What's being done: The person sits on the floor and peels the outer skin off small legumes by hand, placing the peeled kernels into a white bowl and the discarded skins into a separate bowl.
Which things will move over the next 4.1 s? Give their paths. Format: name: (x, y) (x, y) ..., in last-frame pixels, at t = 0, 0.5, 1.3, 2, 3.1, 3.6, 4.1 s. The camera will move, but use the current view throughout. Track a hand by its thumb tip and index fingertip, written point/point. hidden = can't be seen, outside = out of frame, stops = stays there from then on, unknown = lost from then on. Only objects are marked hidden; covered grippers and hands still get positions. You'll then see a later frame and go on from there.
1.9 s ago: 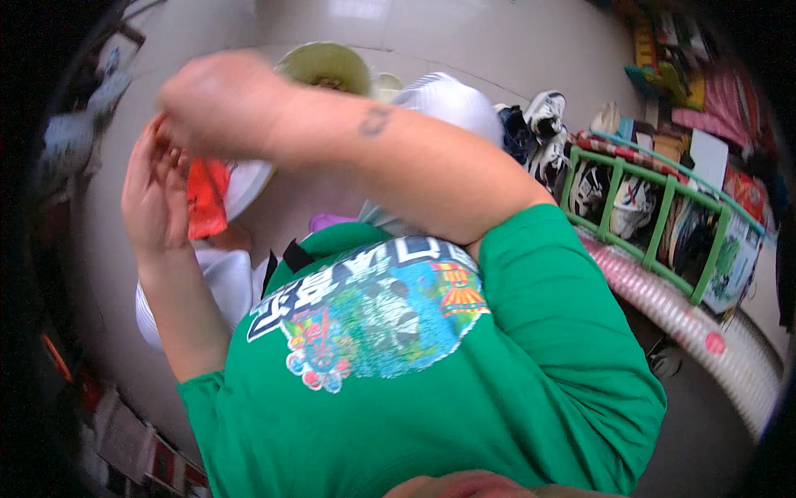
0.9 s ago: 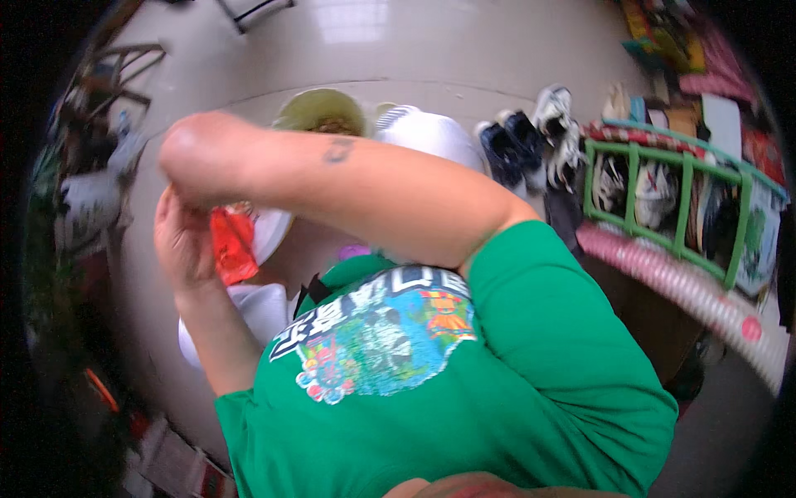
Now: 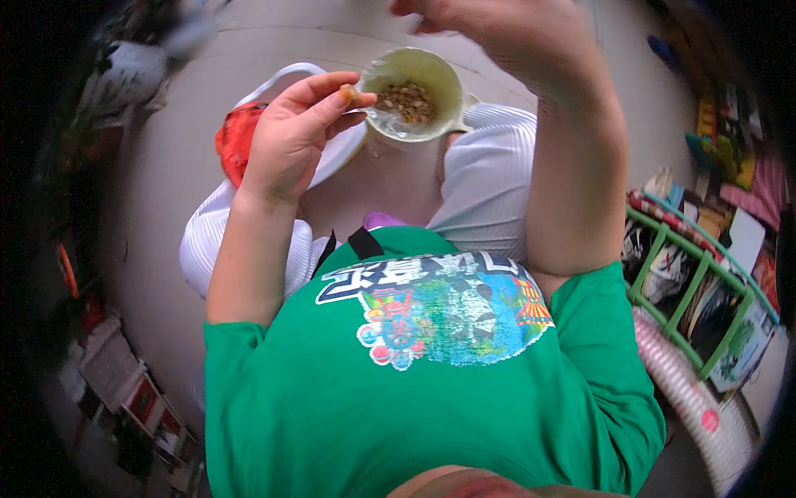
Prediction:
small tan legume pod: (354, 96) (362, 93) (306, 80) hidden (221, 91) (226, 82) hidden
left hand: (332, 92)/(351, 76) (341, 92)/(355, 85) (296, 77)/(308, 76) (211, 70)/(227, 73) (198, 88)/(244, 79) (201, 99)/(246, 76) (223, 112)/(233, 73)
right hand: (411, 7)/outside (542, 108)/(541, 108) (519, 120)/(520, 121) (345, 52)/(341, 47) (221, 98)/(217, 85) (228, 92)/(231, 83) (231, 113)/(248, 107)

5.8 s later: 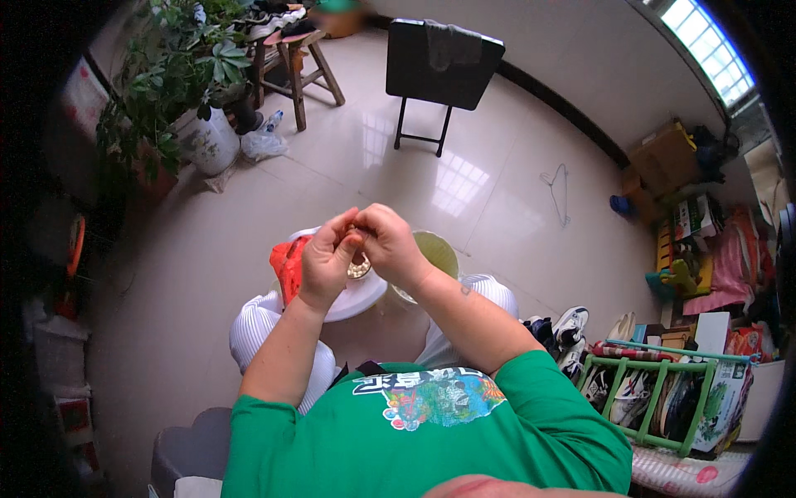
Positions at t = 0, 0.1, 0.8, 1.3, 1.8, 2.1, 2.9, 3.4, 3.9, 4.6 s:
small tan legume pod: (354, 228) (354, 213) (344, 225) (339, 220) (338, 214) (346, 218) (352, 222) (337, 222) (343, 227) (343, 224)
left hand: (355, 236)/(356, 212) (341, 227)/(353, 216) (338, 226)/(353, 234) (332, 222)/(350, 224) (330, 216)/(348, 223) (341, 217)/(352, 230) (336, 223)/(349, 227) (325, 221)/(336, 224) (334, 225)/(349, 232) (333, 224)/(342, 223)
right hand: (353, 235)/(357, 227) (354, 222)/(353, 217) (353, 226)/(346, 222) (344, 225)/(342, 219) (348, 217)/(345, 214) (354, 218)/(353, 218) (360, 214)/(352, 216) (348, 221)/(347, 219) (345, 237)/(342, 226) (351, 229)/(355, 226)

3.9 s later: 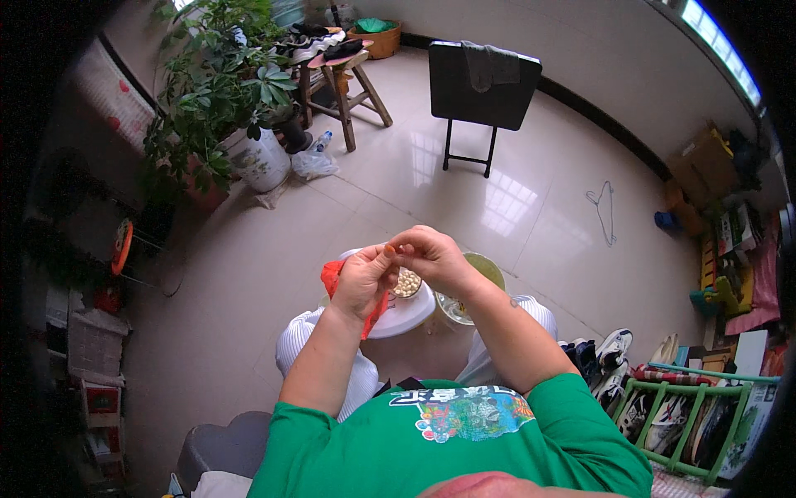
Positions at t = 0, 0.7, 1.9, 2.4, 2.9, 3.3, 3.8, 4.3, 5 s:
left hand: (386, 247)/(400, 254) (385, 246)/(393, 245) (389, 251)/(393, 239) (394, 256)/(401, 261) (397, 255)/(404, 260) (404, 257)/(412, 263) (398, 252)/(404, 257) (406, 254)/(413, 258) (389, 249)/(395, 244)
right hand: (397, 259)/(394, 249) (402, 251)/(406, 248) (401, 253)/(401, 251) (405, 256)/(406, 252) (405, 257)/(405, 253) (410, 257)/(410, 252) (412, 259)/(417, 255) (410, 255)/(413, 248) (469, 259)/(464, 255)

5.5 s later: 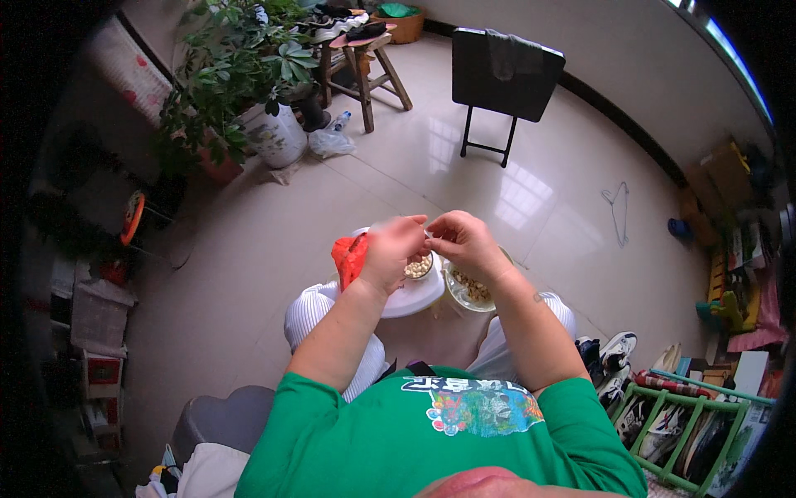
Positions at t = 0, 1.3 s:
left hand: (416, 228)/(423, 221) (412, 233)/(420, 240)

